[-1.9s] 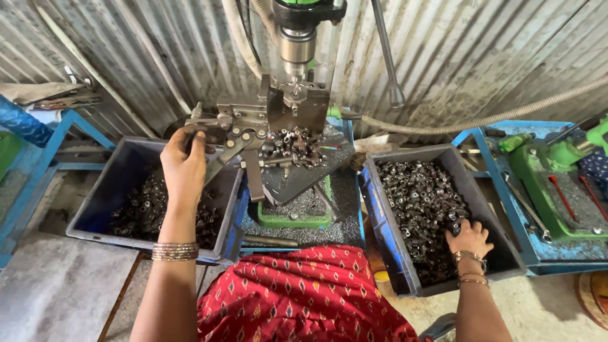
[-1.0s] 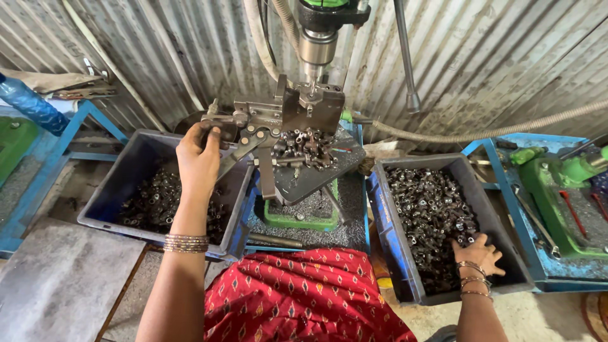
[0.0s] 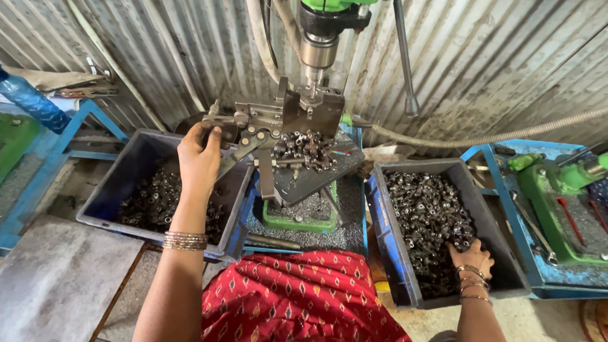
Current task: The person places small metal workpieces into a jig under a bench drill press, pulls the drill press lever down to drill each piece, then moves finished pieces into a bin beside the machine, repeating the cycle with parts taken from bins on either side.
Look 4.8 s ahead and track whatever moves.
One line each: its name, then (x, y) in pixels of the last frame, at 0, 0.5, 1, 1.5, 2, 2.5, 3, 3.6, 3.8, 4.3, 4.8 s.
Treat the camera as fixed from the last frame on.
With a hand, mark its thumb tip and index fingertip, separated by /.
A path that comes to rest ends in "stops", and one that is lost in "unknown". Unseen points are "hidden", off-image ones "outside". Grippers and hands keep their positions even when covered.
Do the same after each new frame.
handful of small metal parts: (463, 241) (464, 241) (466, 240) (463, 240) (466, 236) (498, 252) (494, 224) (350, 131) (334, 138) (325, 140) (314, 145)
left hand: (218, 128)/(220, 128) (220, 129)/(219, 125) (221, 127)/(221, 124) (220, 128)/(220, 125) (225, 126)/(226, 126) (229, 126)/(230, 124) (233, 128)/(235, 126) (240, 132)/(239, 132) (242, 136)/(242, 131) stops
right hand: (441, 240)/(474, 237) (445, 239)/(481, 240) (446, 238)/(482, 241) (444, 238)/(478, 240) (450, 234)/(475, 238) (478, 233)/(502, 249) (485, 215)/(494, 222) (336, 128)/(351, 124) (322, 138)/(336, 128) (317, 147)/(332, 123) (294, 164)/(300, 137)

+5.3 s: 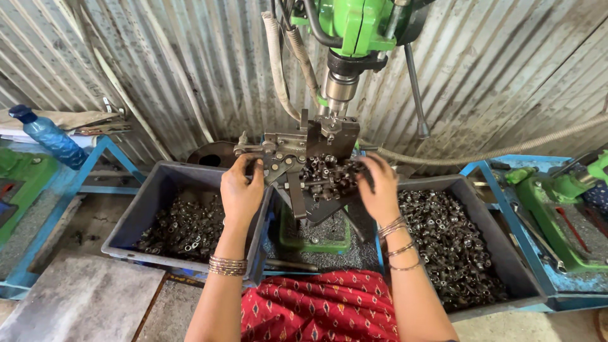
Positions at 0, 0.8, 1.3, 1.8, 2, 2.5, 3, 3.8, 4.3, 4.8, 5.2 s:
small metal workpiece: hidden hidden hidden hidden (326, 165) (354, 163) (314, 144) (325, 143) hidden hidden hidden
left hand: (260, 162)/(257, 158) (371, 200)/(376, 183) (360, 171)/(356, 167) (347, 180)/(337, 167) (346, 181)/(337, 167) (354, 167)/(353, 157) (312, 142)/(303, 138) (351, 154)/(322, 140) (327, 264)/(329, 261) (305, 259)/(306, 253) (339, 243)/(352, 226)
right hand: (357, 177)/(360, 157) (430, 264)/(443, 255) (422, 259)/(432, 250) (422, 259)/(430, 252) (422, 259)/(429, 252) (425, 259)/(430, 255) (425, 258)/(431, 257) (427, 263)/(429, 263) stops

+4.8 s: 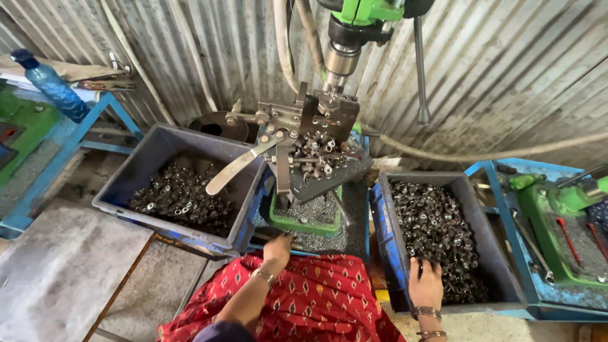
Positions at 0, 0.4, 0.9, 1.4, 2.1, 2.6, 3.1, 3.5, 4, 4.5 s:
toggle clamp lever: (237, 165) (237, 165) (237, 165) (237, 165) (248, 136) (249, 132) stops
three-spoke drill press feed handle: (419, 43) (419, 43) (419, 43) (419, 43) (419, 43) (419, 43) (427, 19) outside stops
left hand: (294, 237)/(296, 232) (327, 225)/(342, 211) (342, 193)/(325, 158) (329, 223)/(336, 204) (268, 122)/(257, 105) stops
right hand: (414, 258)/(420, 259) (412, 258)/(418, 257) (413, 255)/(417, 254) (414, 254)/(418, 252) (418, 258)/(426, 255) (474, 159)/(478, 150) unknown

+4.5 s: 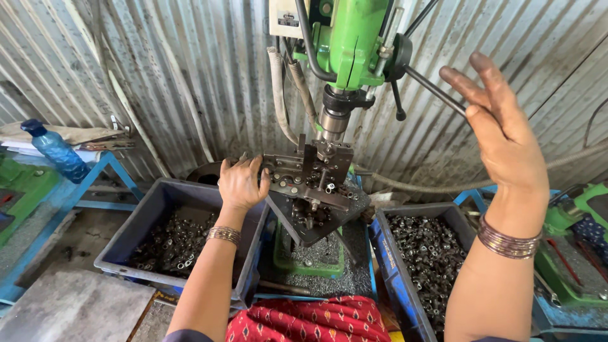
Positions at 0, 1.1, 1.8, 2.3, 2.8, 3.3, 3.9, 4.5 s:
toggle clamp lever: (255, 181) (248, 193) (248, 193) (254, 183) (253, 179) stops
left hand: (266, 169)/(259, 156) (426, 151)/(443, 118) (409, 187)/(429, 151) (264, 162)/(251, 145) (269, 162)/(257, 167) (266, 161)/(256, 164) stops
right hand: (469, 114)/(479, 67) (483, 90)/(491, 53) outside unknown

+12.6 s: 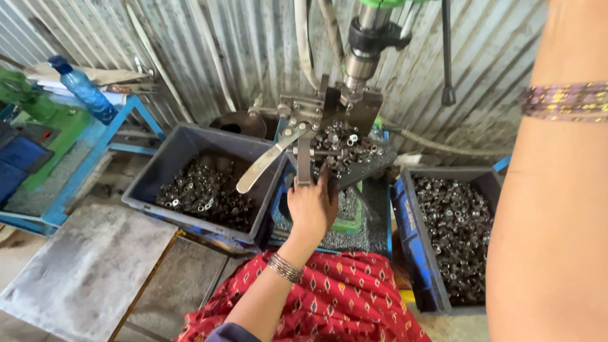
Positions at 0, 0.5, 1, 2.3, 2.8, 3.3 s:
toggle clamp lever: (265, 162) (265, 162) (265, 162) (260, 143) (270, 130) (268, 131)
small metal workpiece: hidden (319, 164) (379, 147) hidden hidden hidden
left hand: (335, 186)/(323, 163) (334, 177)/(323, 169) (392, 154)/(387, 145) (276, 110)/(259, 91) (289, 107)/(278, 93) (285, 106)/(275, 97)

